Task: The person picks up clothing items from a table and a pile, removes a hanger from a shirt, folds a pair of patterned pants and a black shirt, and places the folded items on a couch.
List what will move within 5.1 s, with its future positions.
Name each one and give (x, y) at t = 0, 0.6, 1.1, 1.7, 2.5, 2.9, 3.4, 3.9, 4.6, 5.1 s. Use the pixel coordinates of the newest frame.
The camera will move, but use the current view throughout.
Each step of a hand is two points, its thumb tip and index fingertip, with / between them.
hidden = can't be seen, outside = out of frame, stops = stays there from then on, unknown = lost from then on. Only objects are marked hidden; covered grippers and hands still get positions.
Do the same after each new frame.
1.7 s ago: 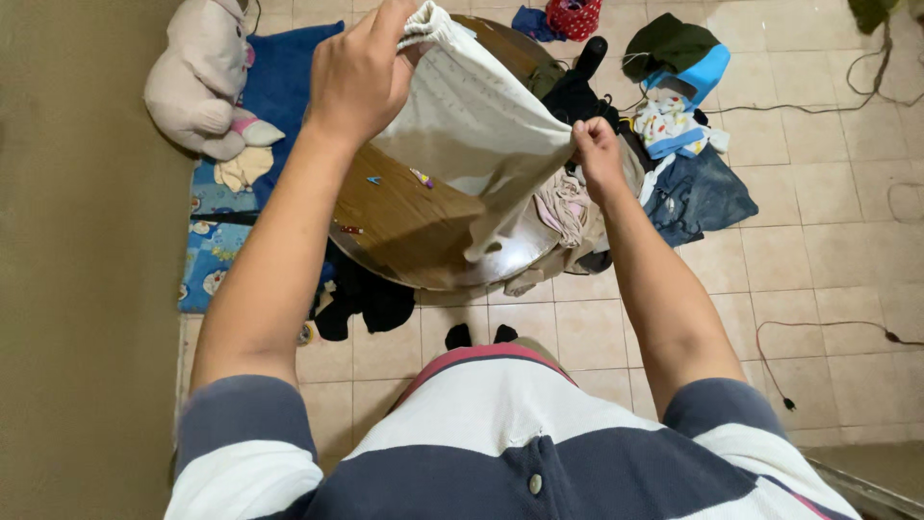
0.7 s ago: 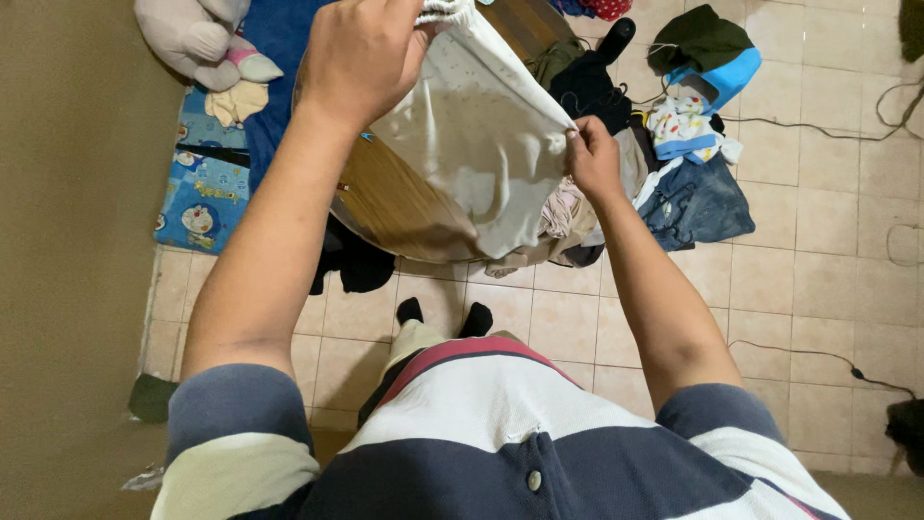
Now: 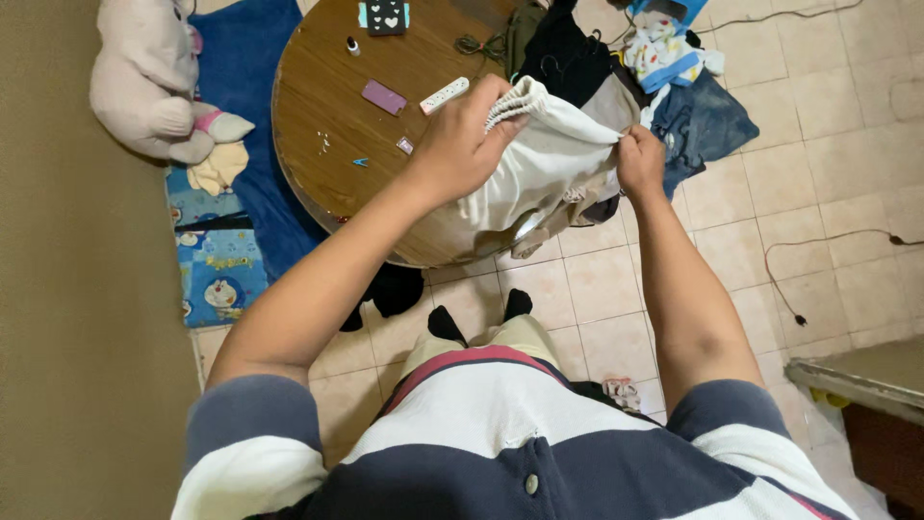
cream patterned pants: (537, 162) (419, 166) (438, 195) (439, 197) (422, 196) (427, 198) (422, 196) stops
left hand: (524, 118)/(511, 103) (324, 156)/(319, 154) (423, 219)/(411, 200) (411, 220)/(398, 197) (459, 216)/(455, 213) (459, 212)/(455, 210) (455, 215)/(452, 214) (451, 212)/(450, 213) (448, 220)/(438, 219) (443, 206)/(435, 207)
right hand: (626, 137)/(619, 145) (461, 107)/(465, 98) (445, 200)/(443, 185) (448, 208)/(463, 184) (541, 195)/(549, 201) (553, 174)/(552, 177) (548, 180)/(557, 176) (559, 174)/(559, 164) (540, 197)/(546, 203) (529, 191)/(538, 189)

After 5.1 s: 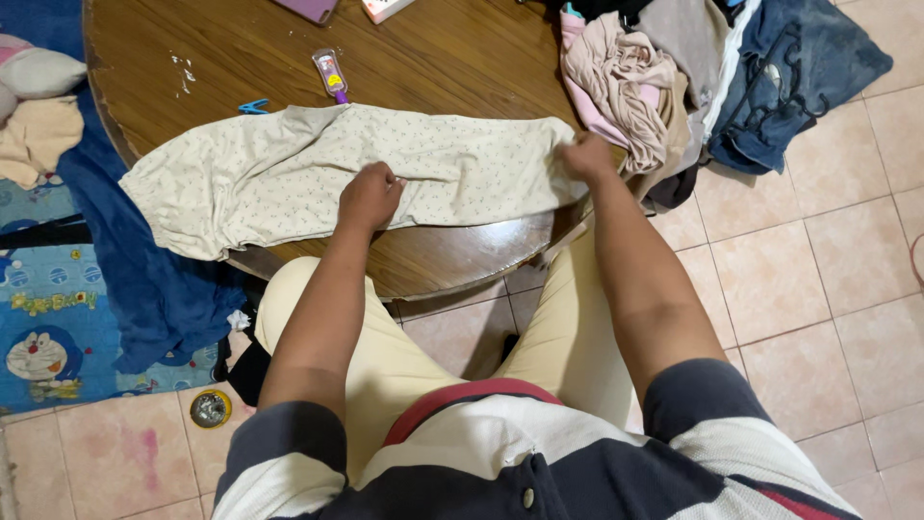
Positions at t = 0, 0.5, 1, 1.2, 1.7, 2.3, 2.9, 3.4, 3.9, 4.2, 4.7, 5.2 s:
cream patterned pants: (354, 170) (366, 160) (335, 164) (334, 165) (336, 166) (337, 170) (339, 164) (339, 168) (362, 165) (321, 171) (317, 173) (424, 154)
left hand: (404, 184)/(390, 187) (403, 202)/(362, 149) (410, 155)/(404, 146) (399, 171)/(390, 159) (442, 171)/(432, 171) (439, 148)/(433, 143) (457, 110)/(447, 110) (458, 132)/(445, 116) (460, 138)/(458, 130) (363, 133)/(377, 145) (380, 191)/(363, 153) (410, 192)/(399, 156)
right hand: (557, 156)/(570, 154) (605, 140)/(596, 118) (456, 166)/(457, 117) (506, 134)/(516, 119) (511, 161)/(527, 139) (514, 153)/(532, 140) (507, 164)/(532, 135) (510, 154)/(525, 155) (527, 108)/(541, 100) (400, 165)/(402, 147) (435, 181)/(437, 146) (537, 137)/(537, 105)

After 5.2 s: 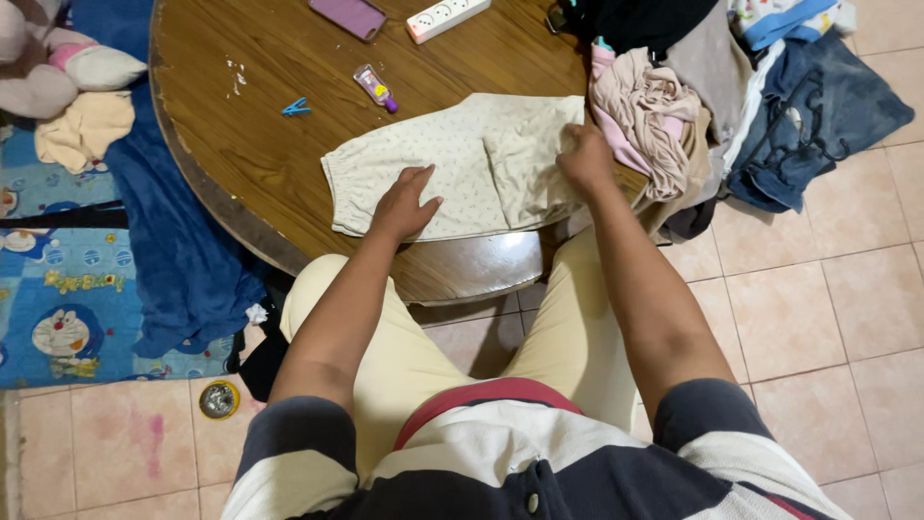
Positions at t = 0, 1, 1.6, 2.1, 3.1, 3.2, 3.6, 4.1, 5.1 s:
cream patterned pants: (455, 166) (416, 173) (453, 168) (411, 188) (474, 137) (480, 126) outside outside hidden
left hand: (439, 200)/(432, 166) (408, 193)/(409, 177) (397, 170)/(386, 171) (398, 175)/(391, 175) (441, 134)/(450, 130) (446, 133)/(450, 126) (482, 43)/(486, 10) outside unknown
right hand: (564, 158)/(566, 129) (476, 175)/(489, 173) (481, 144)/(490, 120) (442, 177)/(464, 169) (508, 133)/(481, 129) (519, 118)/(496, 106) outside outside unknown

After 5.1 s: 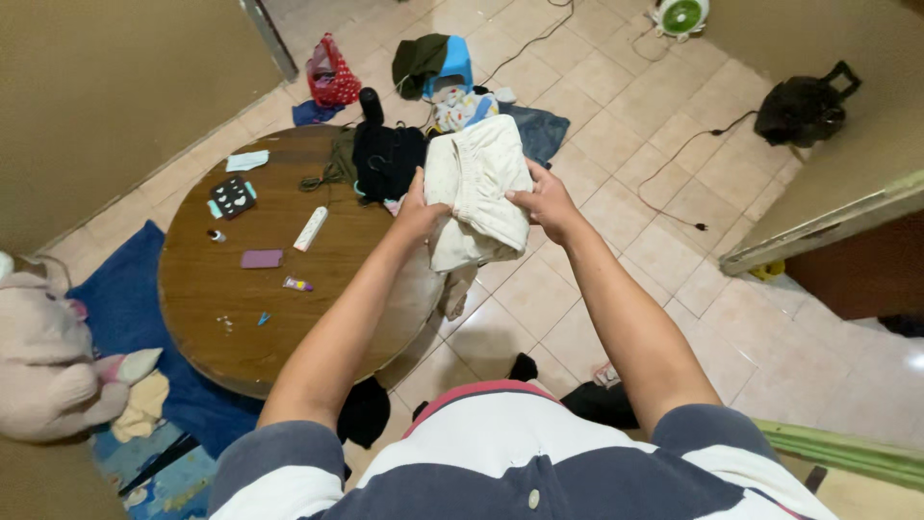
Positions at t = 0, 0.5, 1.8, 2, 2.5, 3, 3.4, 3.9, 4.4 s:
cream patterned pants: (476, 191) (588, 154) (630, 6) outside outside outside outside outside outside
left hand: (452, 207)/(423, 164) (563, 167)/(565, 120) outside outside outside outside outside outside outside
right hand: (509, 196)/(513, 159) (626, 166)/(633, 119) (643, 13)/outside outside outside outside outside outside outside

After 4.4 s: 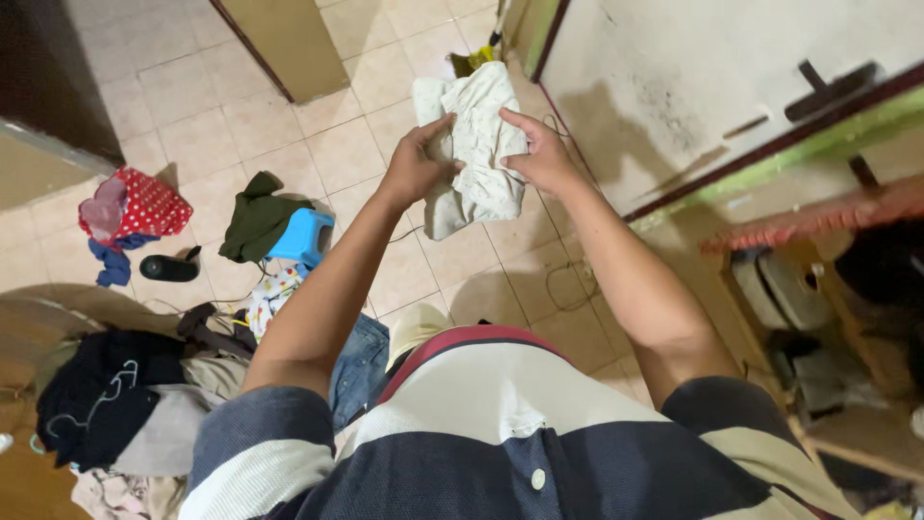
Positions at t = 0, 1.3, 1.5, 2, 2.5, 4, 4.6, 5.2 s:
cream patterned pants: (471, 150) outside outside outside outside outside outside outside
left hand: (460, 168)/(452, 117) outside outside outside outside outside outside outside
right hand: (502, 162)/(501, 112) outside outside outside outside outside outside outside

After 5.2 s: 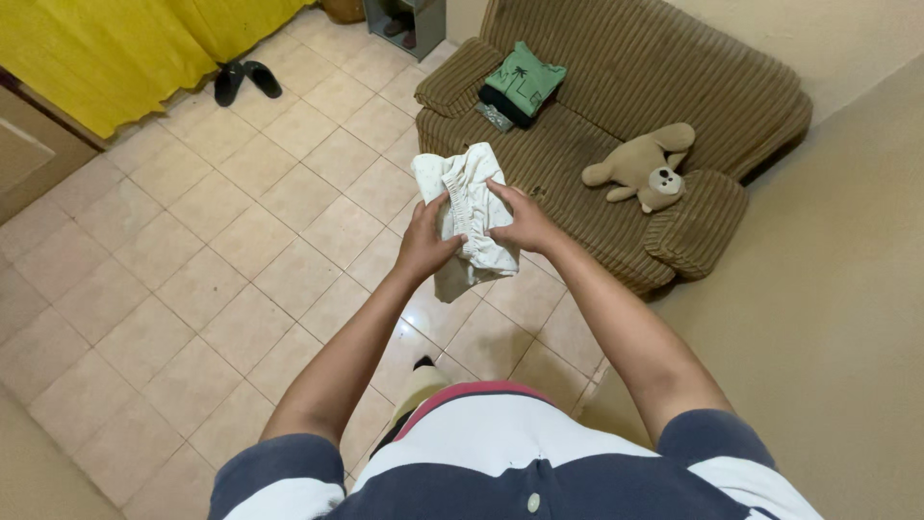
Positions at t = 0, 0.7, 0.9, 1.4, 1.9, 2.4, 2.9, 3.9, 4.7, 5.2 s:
cream patterned pants: (468, 217) (496, 133) (498, 128) (507, 86) (506, 67) (514, 34) (502, 26) (489, 43) stops
left hand: (464, 239)/(445, 191) (488, 132)/(484, 84) (494, 120)/(489, 74) (516, 77)/(499, 38) (519, 49)/(499, 15) (516, 9)/outside (498, 5)/outside (485, 49)/(480, 36) (420, 30)/(391, 19) (416, 159)/(378, 172)
right hand: (489, 236)/(489, 181) (511, 142)/(523, 92) (515, 137)/(528, 88) (536, 87)/(532, 38) (535, 60)/(528, 16) (537, 27)/outside (521, 18)/outside (511, 46)/(518, 26) (420, 7)/outside (403, 135)/(356, 113)

